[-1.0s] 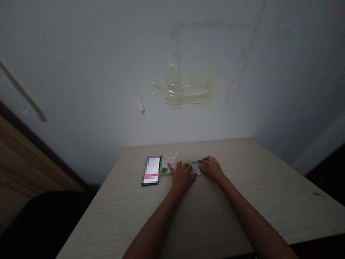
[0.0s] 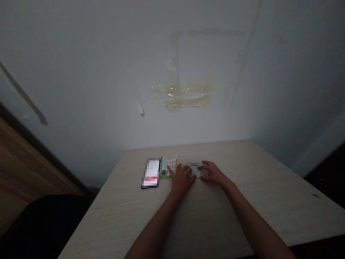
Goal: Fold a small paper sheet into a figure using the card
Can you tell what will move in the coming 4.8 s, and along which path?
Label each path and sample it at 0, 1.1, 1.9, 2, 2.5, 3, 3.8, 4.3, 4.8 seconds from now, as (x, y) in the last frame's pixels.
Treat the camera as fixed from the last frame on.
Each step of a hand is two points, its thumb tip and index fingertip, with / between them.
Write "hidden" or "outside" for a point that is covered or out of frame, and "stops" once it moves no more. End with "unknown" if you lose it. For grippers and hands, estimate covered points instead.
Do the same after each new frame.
right hand: (202, 178)/(199, 168) (201, 168)/(198, 163) (200, 168)/(198, 163) (200, 169)/(198, 164) (202, 175)/(199, 166) (202, 178)/(199, 167) (201, 169)/(199, 168) stops

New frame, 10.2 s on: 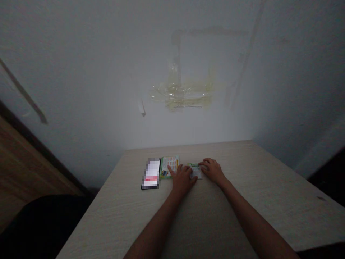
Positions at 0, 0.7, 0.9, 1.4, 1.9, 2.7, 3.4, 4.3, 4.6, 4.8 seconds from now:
right hand: (202, 168)/(199, 164) (201, 169)/(199, 163) (201, 169)/(199, 163) (202, 172)/(199, 164) (203, 179)/(200, 167) (203, 172)/(201, 171) (201, 167)/(199, 164) (201, 175)/(197, 168) stops

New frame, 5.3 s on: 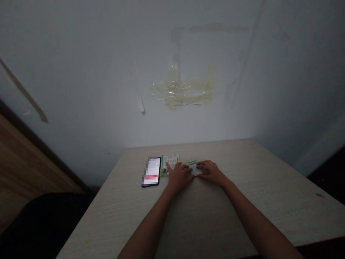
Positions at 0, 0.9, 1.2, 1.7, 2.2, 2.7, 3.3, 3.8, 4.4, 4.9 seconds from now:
left hand: (194, 176)/(194, 170) (194, 174)/(188, 162) (193, 174)/(190, 167) (193, 174)/(192, 169) (194, 177)/(194, 170) stops
right hand: (199, 176)/(196, 168) (201, 168)/(198, 157) (204, 169)/(197, 164) (202, 170)/(199, 166) (203, 177)/(199, 169) (202, 176)/(199, 169) (202, 172)/(199, 170) (201, 169)/(202, 171) (200, 167)/(201, 170) (200, 169)/(199, 168)

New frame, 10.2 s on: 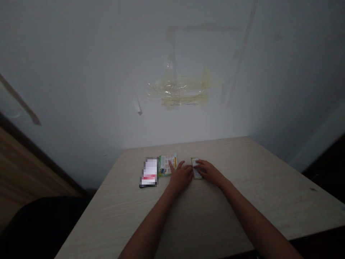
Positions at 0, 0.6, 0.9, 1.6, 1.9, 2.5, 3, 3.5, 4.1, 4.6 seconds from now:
right hand: (199, 171)/(194, 168) (199, 170)/(197, 169) (199, 166)/(197, 167) (201, 165)/(199, 166) (200, 165)/(199, 166) (200, 166)/(199, 166) (201, 168)/(199, 166) (203, 172)/(199, 166) (204, 178)/(199, 166) (204, 179)/(199, 167)

